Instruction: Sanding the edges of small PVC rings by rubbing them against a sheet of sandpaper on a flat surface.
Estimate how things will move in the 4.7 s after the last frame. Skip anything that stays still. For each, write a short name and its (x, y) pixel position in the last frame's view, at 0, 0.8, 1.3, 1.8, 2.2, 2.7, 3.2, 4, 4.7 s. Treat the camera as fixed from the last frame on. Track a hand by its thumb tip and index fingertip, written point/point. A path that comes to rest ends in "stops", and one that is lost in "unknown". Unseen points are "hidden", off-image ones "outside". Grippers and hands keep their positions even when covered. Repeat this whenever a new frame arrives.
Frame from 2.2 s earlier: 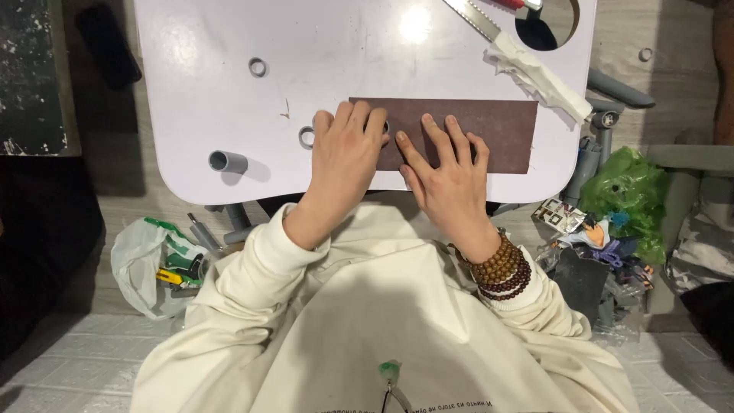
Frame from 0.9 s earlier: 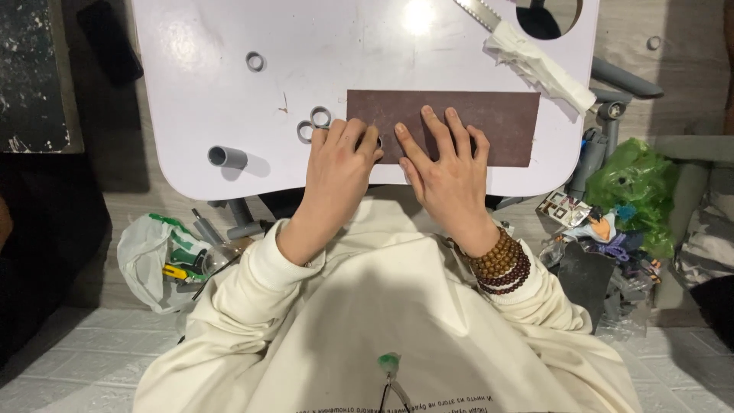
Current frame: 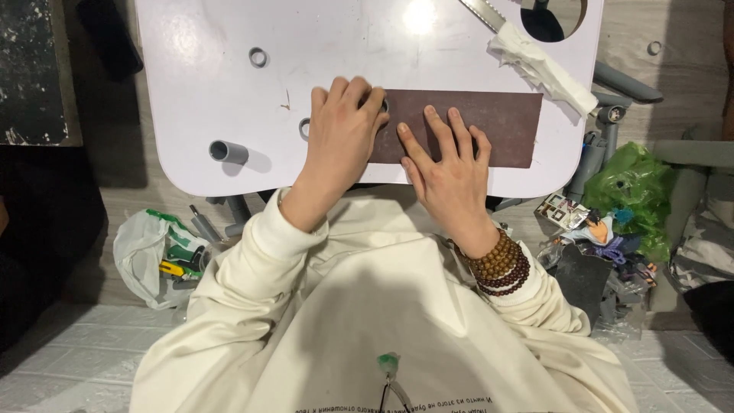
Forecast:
short gray PVC ring: (380, 106) (375, 138) (379, 115) (374, 141) (404, 152) (442, 144) (451, 140) (429, 121) (391, 117)
left hand: (387, 110)/(382, 92) (383, 144)/(378, 127) (390, 127)/(385, 104) (357, 144)/(378, 118) (399, 160)/(398, 136) (406, 166)/(408, 149) (414, 183)/(412, 157) (414, 184)/(402, 146) (410, 179)/(402, 151)
right hand: (402, 155)/(398, 126) (402, 155)/(399, 126) (401, 158)/(399, 127) (401, 158)/(409, 121) (405, 171)/(413, 135) (433, 154)/(449, 129) (440, 142)/(452, 123) (421, 128)/(429, 109) (389, 126)/(382, 104)

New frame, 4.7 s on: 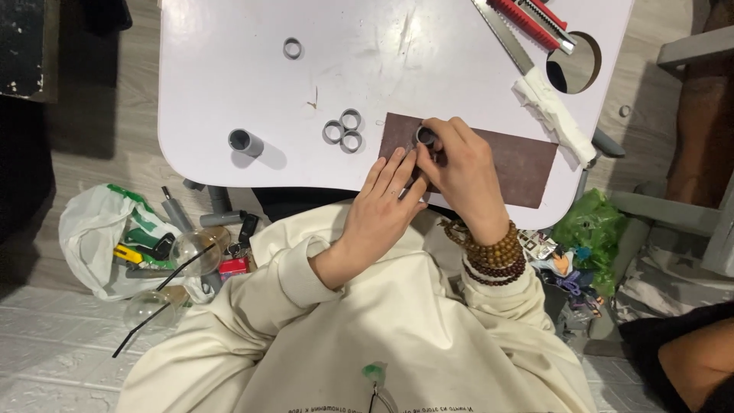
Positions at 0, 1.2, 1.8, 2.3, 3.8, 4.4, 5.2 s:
short gray PVC ring: (427, 137) (448, 143) (426, 136) (428, 138) (443, 141) (451, 145) (435, 144)
right hand: (422, 145)/(422, 122) (449, 154)/(441, 129) (426, 144)/(419, 121) (427, 147)/(419, 124) (435, 149)/(443, 124) (448, 158)/(447, 129) (434, 153)/(435, 126)

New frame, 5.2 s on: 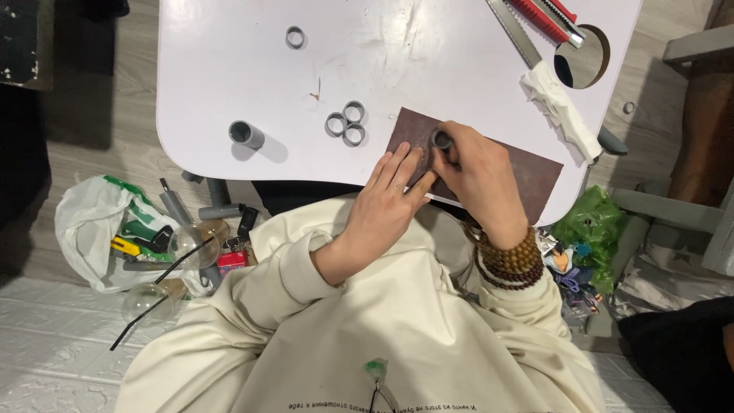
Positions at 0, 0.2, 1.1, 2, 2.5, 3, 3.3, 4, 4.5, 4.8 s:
short gray PVC ring: (442, 140) (459, 144) (452, 145) (442, 140) (437, 134) (432, 131) (437, 134) (428, 131) (441, 138) (443, 139)
right hand: (440, 149)/(441, 121) (454, 151)/(457, 128) (446, 155)/(449, 129) (434, 148)/(438, 123) (429, 142)/(434, 116) (426, 139)/(428, 115) (430, 144)/(431, 117) (422, 144)/(422, 114) (434, 148)/(435, 120) (437, 152)/(437, 124)

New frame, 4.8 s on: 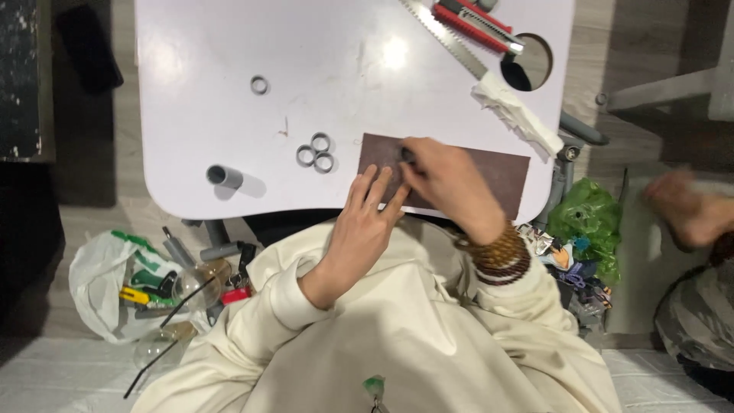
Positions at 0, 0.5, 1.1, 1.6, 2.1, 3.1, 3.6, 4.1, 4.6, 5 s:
short gray PVC ring: (409, 155) (458, 166) (444, 171) (454, 164) (444, 176) (427, 181) (429, 180) (430, 171) (425, 167) (421, 163)
right hand: (406, 167)/(400, 142) (450, 173)/(450, 153) (435, 177)/(436, 160) (449, 169)/(449, 152) (438, 180)/(438, 164) (420, 184)/(421, 169) (425, 185)/(425, 169) (427, 178)/(428, 161) (422, 172)/(421, 155) (419, 168)/(417, 150)

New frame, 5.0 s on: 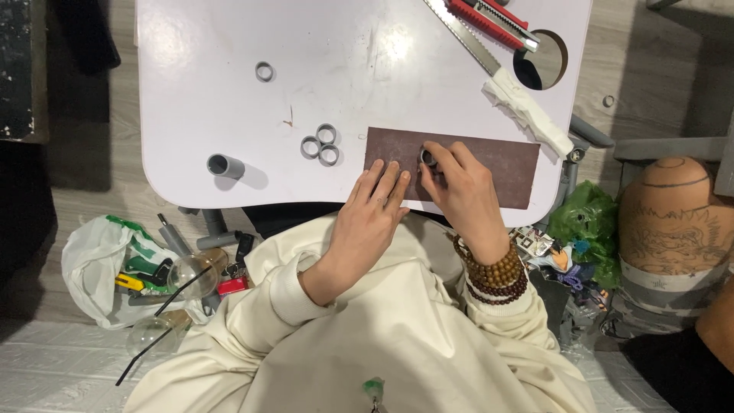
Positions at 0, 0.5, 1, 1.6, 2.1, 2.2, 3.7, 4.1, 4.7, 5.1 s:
short gray PVC ring: (428, 157) (415, 156) (421, 158) (469, 178) (495, 189) (501, 188) (400, 180) (399, 165) stops
left hand: (408, 204)/(407, 171) (410, 206)/(404, 172) (408, 207)/(398, 171) (390, 207)/(389, 179) (385, 204)/(390, 181) (384, 203)/(389, 180) (405, 187)/(409, 169) (407, 177)/(407, 160) (403, 168)/(404, 150) (404, 175)/(405, 162)
right hand: (425, 163)/(425, 144) (407, 162)/(417, 144) (410, 163)/(421, 149) (463, 189)/(481, 165) (483, 188)/(494, 175) (491, 188)/(504, 176) (431, 176)/(433, 162) (426, 179)/(428, 160) (424, 176)/(423, 162) (423, 178)/(422, 162)

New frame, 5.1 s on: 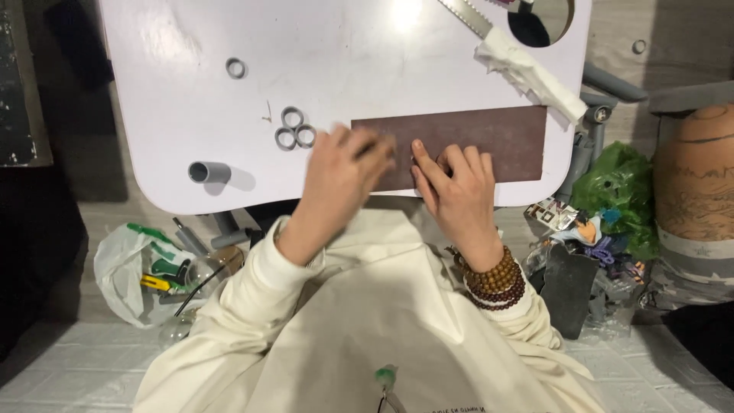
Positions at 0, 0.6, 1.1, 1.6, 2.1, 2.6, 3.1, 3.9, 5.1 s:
short gray PVC ring: (384, 150) (381, 179) (383, 155) (387, 139) (397, 133) (403, 130) (395, 137) (393, 150) (403, 152)
left hand: (393, 159)/(394, 146) (386, 183)/(390, 166) (389, 161)/(390, 145) (396, 143)/(395, 127) (404, 138)/(404, 120) (410, 134)/(411, 116) (401, 145)/(404, 124) (400, 157)/(403, 140) (405, 159)/(410, 140)
right hand: (413, 161)/(411, 144) (409, 169)/(416, 144) (405, 171)/(417, 149) (403, 177)/(414, 146) (405, 178)/(413, 144) (404, 179)/(418, 148) (404, 181)/(417, 153) (403, 177)/(418, 149) (407, 183)/(426, 145)

